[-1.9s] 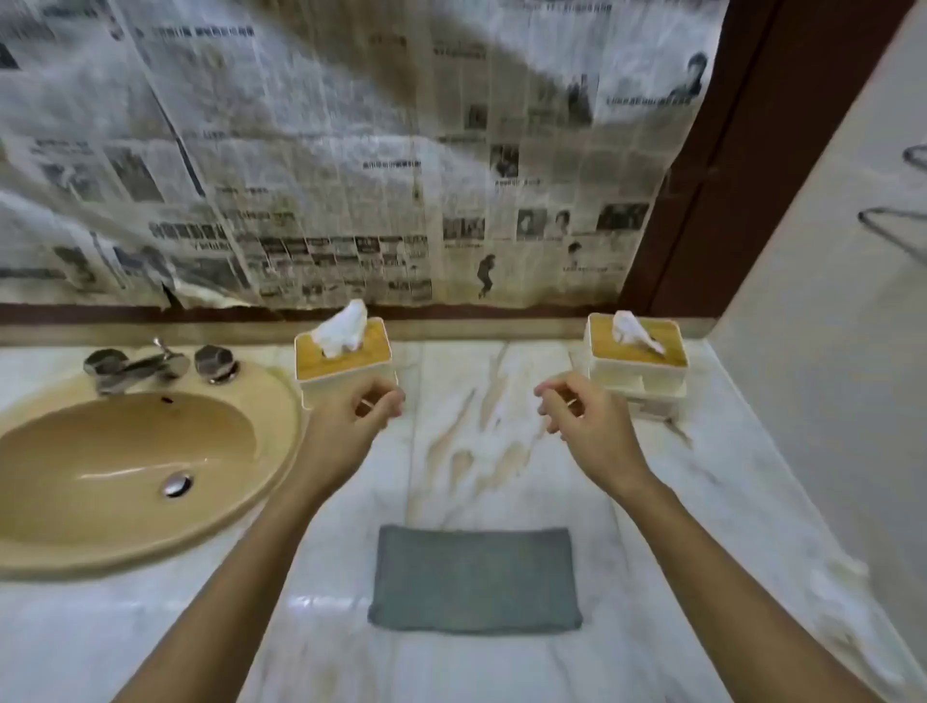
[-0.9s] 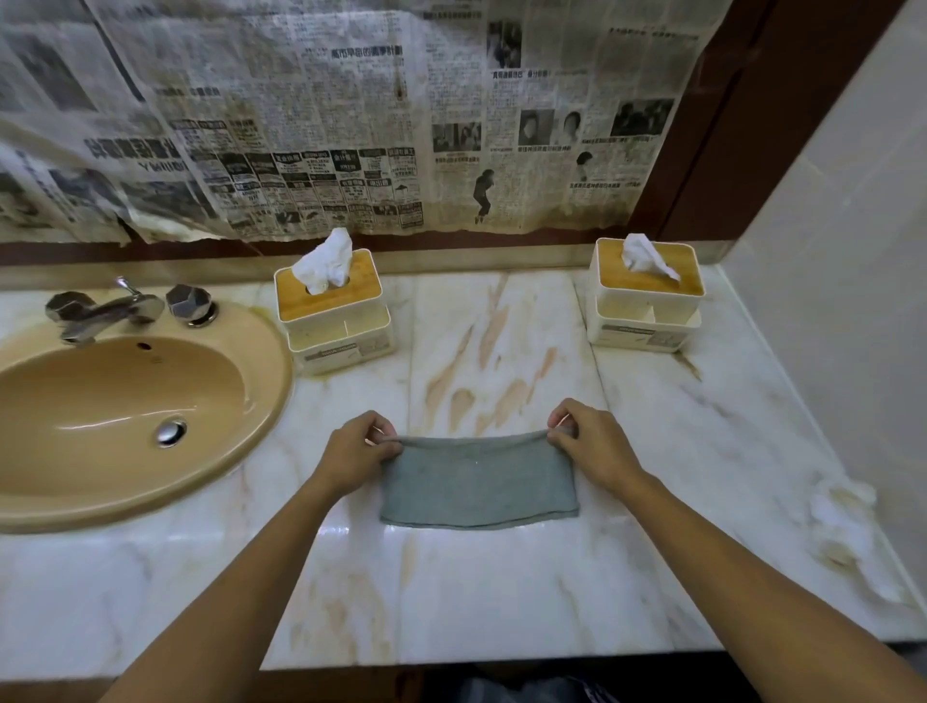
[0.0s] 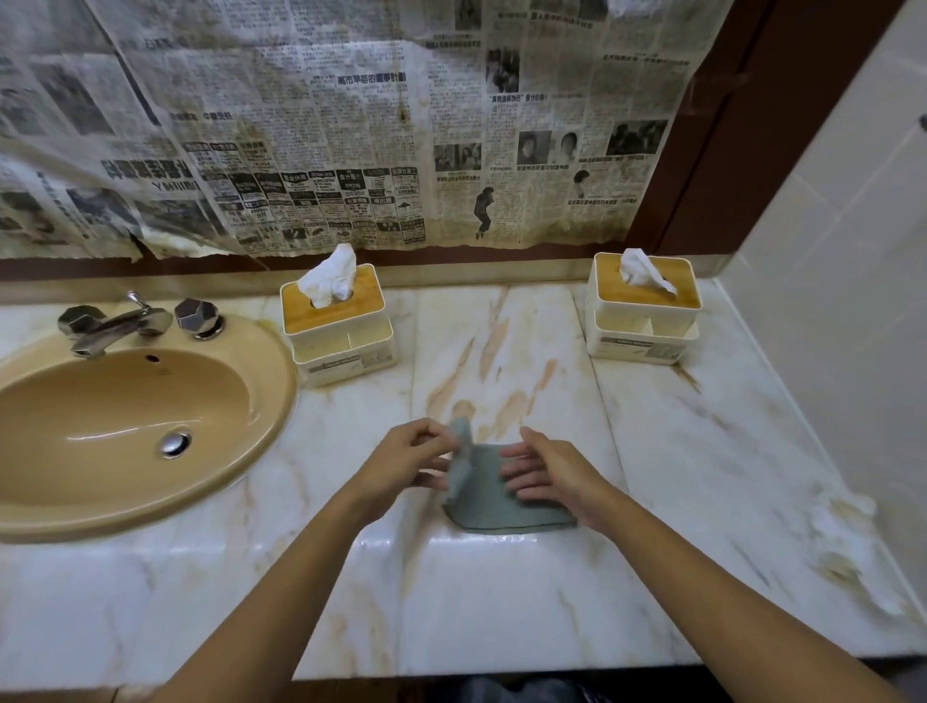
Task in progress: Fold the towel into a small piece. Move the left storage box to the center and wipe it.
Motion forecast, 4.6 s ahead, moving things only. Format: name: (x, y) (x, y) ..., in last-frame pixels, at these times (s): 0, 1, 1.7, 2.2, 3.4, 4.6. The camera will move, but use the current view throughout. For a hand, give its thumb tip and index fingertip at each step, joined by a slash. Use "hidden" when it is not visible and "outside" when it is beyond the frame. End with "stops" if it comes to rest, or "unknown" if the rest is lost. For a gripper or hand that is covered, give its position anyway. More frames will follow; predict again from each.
grey-green towel: (498, 487) (523, 488) (504, 503) (512, 527) (520, 522) (520, 522)
white tissue storage box with wooden lid: (339, 323) (339, 323) (339, 323) (339, 323) (334, 320) (434, 393)
left hand: (456, 440)/(454, 448) (498, 484)/(482, 443) (460, 499)/(456, 470) (454, 500)/(454, 484) (262, 295)/(280, 312) (353, 362)/(382, 371)
right hand: (519, 432)/(503, 456) (546, 473)/(547, 435) (532, 497)/(530, 466) (550, 521)/(540, 486) (382, 290)/(375, 306) (511, 368)/(479, 373)

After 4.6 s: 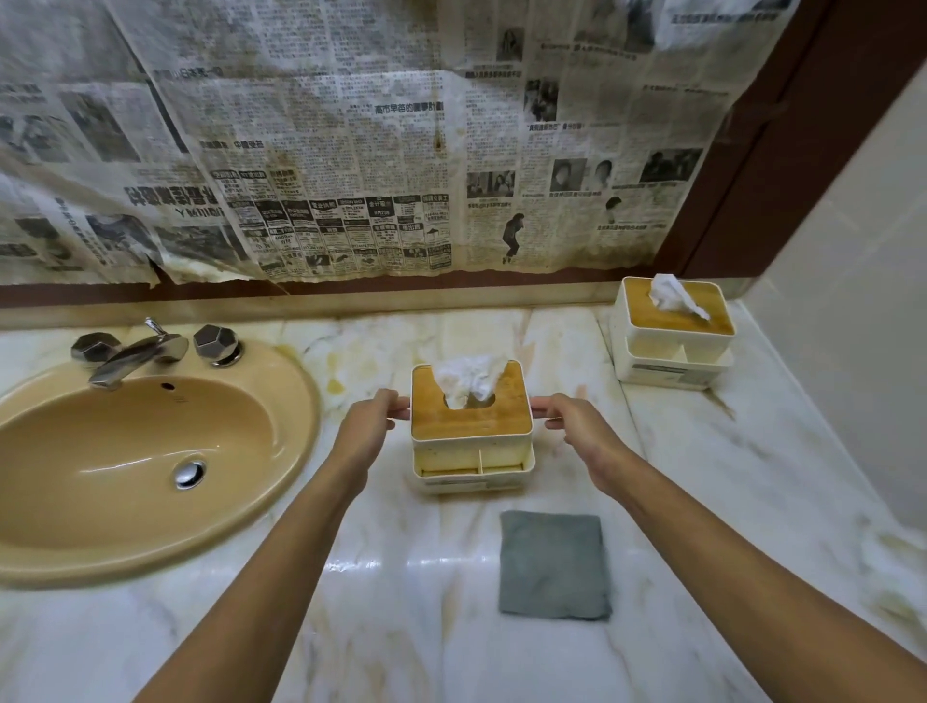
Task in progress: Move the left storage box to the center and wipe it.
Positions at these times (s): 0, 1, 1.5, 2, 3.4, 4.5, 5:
grey-green towel: (555, 565) (548, 561) (575, 504) (565, 426) (504, 426) (563, 420) (552, 494)
white tissue storage box with wooden lid: (471, 426) (473, 431) (470, 429) (497, 407) (497, 398) (500, 429) (462, 435)
left hand: (386, 394)/(413, 402) (499, 393)/(478, 419) (497, 386)/(483, 423) (490, 364)/(491, 388) (497, 357)/(510, 390) (498, 386)/(499, 421) (472, 426)/(455, 442)
right hand: (551, 400)/(518, 405) (540, 556)/(550, 517) (575, 484)/(586, 483) (559, 421)/(563, 414) (511, 471)/(505, 408) (577, 406)/(561, 406) (568, 472)/(552, 480)

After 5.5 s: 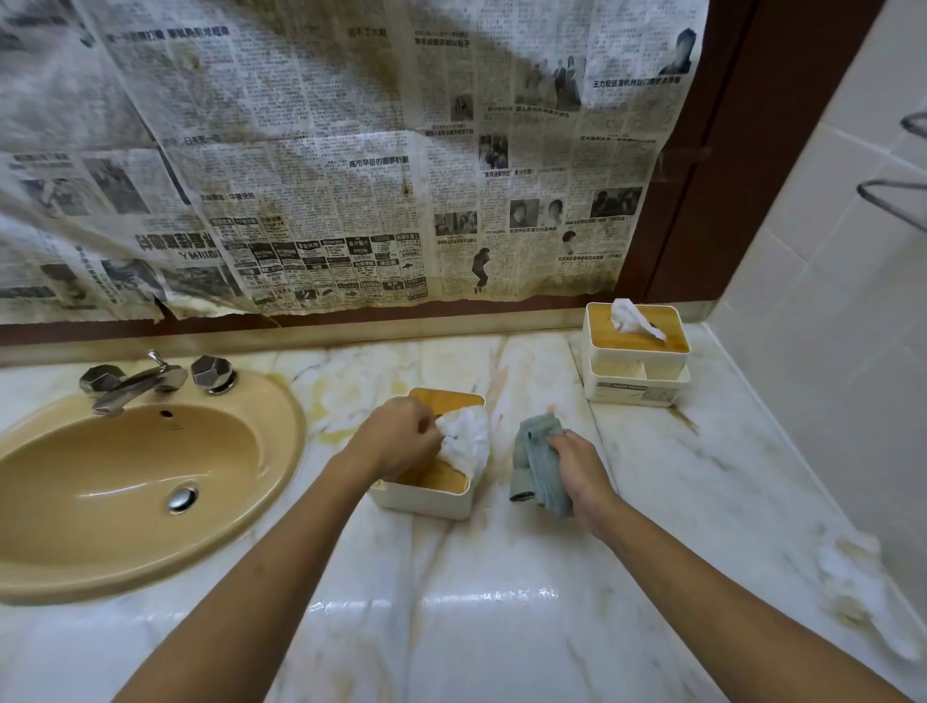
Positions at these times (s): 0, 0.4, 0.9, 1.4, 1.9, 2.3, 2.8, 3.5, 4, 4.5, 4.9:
grey-green towel: (539, 465) (544, 454) (537, 456) (509, 489) (485, 465) (497, 412) (494, 387) (527, 391) (517, 475) (511, 490) (533, 496)
white tissue storage box with wooden lid: (432, 454) (427, 450) (428, 452) (427, 452) (451, 438) (453, 443) (455, 440) (463, 435) (433, 453) stops
left hand: (434, 426)/(420, 440) (485, 435)/(469, 428) (416, 412)/(413, 422) (466, 430)/(444, 448) (461, 413)/(446, 426) (461, 416)/(445, 427) (461, 406)/(453, 421) (460, 421)/(451, 431) (429, 455)/(445, 448) (424, 439)/(444, 446) (467, 442)/(439, 466)
right hand: (550, 440)/(538, 449) (554, 427)/(545, 441) (551, 433)/(538, 441) (529, 469)/(511, 463) (486, 474)/(489, 429) (485, 422)/(490, 381) (490, 400)/(493, 359) (544, 377)/(528, 381) (529, 445)/(513, 454) (521, 460)/(506, 470) (551, 474)/(539, 485)

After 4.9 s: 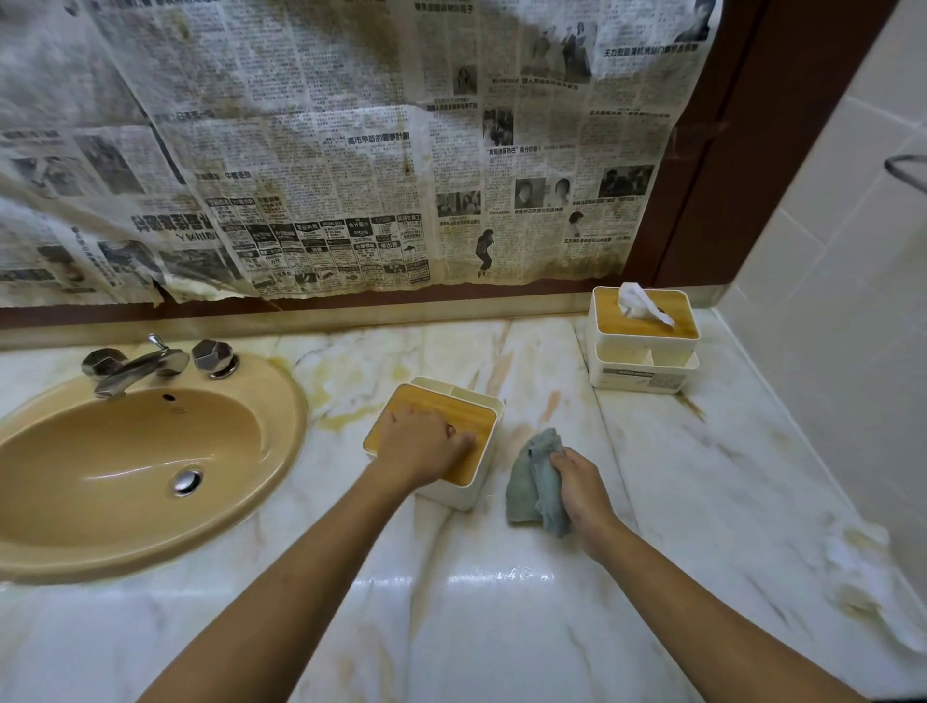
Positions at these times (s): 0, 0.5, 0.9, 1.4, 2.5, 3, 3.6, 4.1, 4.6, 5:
grey-green towel: (536, 483) (530, 444) (485, 416) (504, 378) (521, 411) (513, 455) (510, 461) (520, 459) (532, 460) (540, 441)
white tissue storage box with wooden lid: (436, 442) (450, 430) (448, 416) (458, 422) (451, 422) (439, 436) (445, 443) (441, 443) (438, 444) (456, 429)
left hand: (469, 429)/(441, 452) (451, 389)/(444, 429) (451, 382)/(454, 413) (457, 392)/(446, 422) (457, 394)/(430, 420) (465, 412)/(445, 442) (432, 417)/(447, 423) (463, 404)/(440, 423) (466, 426)/(438, 445) (439, 423)/(426, 439)
right hand: (554, 461)/(542, 471) (544, 428)/(526, 411) (504, 420)/(494, 384) (501, 391)/(503, 353) (540, 390)/(523, 388) (532, 423)/(517, 438) (528, 431)/(514, 446) (537, 432)/(524, 446) (551, 437)/(538, 452) (554, 418)/(534, 422)

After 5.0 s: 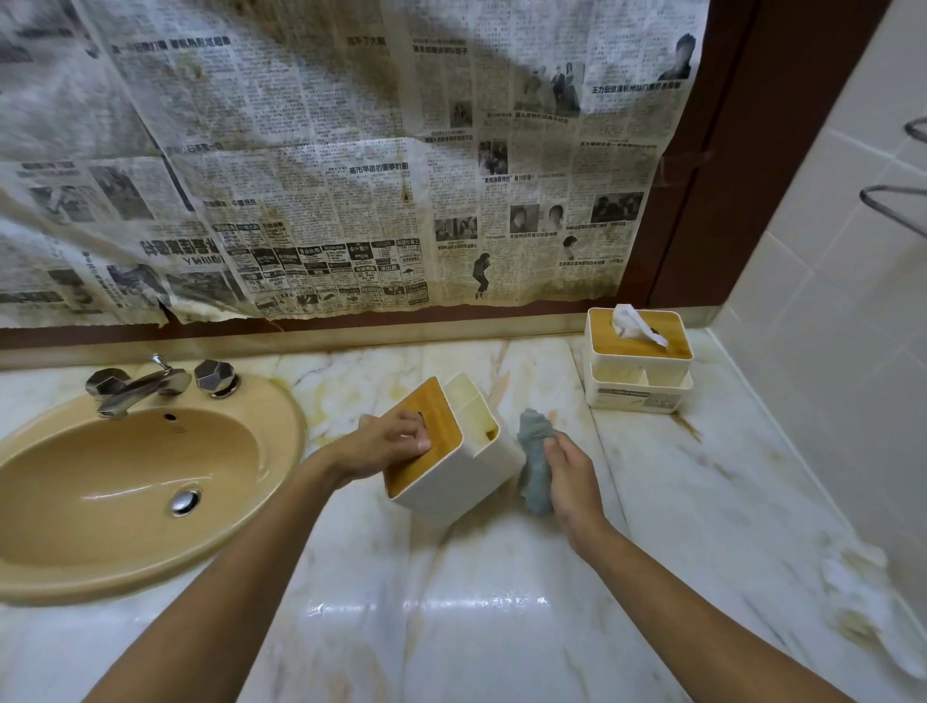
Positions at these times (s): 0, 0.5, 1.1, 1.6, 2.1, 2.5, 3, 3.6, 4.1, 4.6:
grey-green towel: (536, 461) (509, 453) (516, 502) (529, 491) (532, 493) (529, 494) (530, 493) (512, 464) (507, 417) (504, 433)
white tissue storage box with wooden lid: (452, 449) (445, 446) (436, 469) (438, 469) (436, 471) (436, 471) (435, 470) (449, 448) (449, 437) (446, 431)
left hand: (435, 443)/(423, 459) (425, 467)/(421, 468) (420, 465)/(438, 466) (450, 439)/(429, 459) (423, 439)/(416, 418) (395, 424)/(402, 411) (439, 432)/(433, 444) (441, 416)/(447, 426) (440, 398)/(443, 413) (441, 391)/(445, 409)
right hand: (549, 438)/(530, 442) (521, 460)/(503, 440) (537, 473)/(522, 490) (552, 464)/(531, 471) (552, 465)/(533, 466) (549, 467)/(530, 473) (550, 466)/(530, 473) (521, 458)/(510, 433) (509, 443)/(509, 398) (505, 450)/(498, 408)

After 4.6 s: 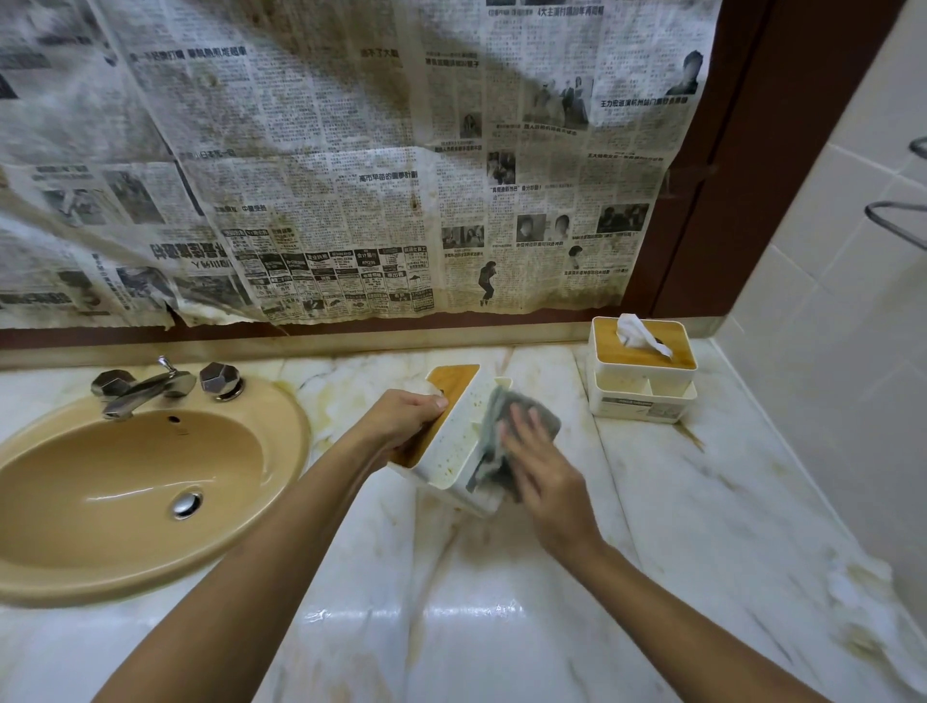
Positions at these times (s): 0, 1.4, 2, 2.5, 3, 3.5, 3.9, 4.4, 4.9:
grey-green towel: (510, 441) (531, 464) (534, 464) (533, 465) (518, 465) (503, 456) (496, 448) (503, 422) (493, 444)
white tissue storage box with wooden lid: (452, 438) (449, 457) (453, 451) (462, 454) (466, 462) stops
left hand: (447, 398)/(451, 416) (459, 435)/(462, 430) (450, 466)/(454, 433) (439, 433)/(441, 418) (421, 440)/(419, 420) (475, 427)/(466, 437) (475, 451)/(481, 434) (458, 377)/(475, 388) (475, 419)/(473, 432)
right hand: (510, 458)/(504, 416) (546, 429)/(526, 437) (547, 430)/(526, 429) (547, 429)/(527, 427) (514, 437)/(504, 437) (517, 433)/(500, 393) (513, 415)/(518, 385) (516, 386)/(500, 351) (517, 390)/(497, 355)

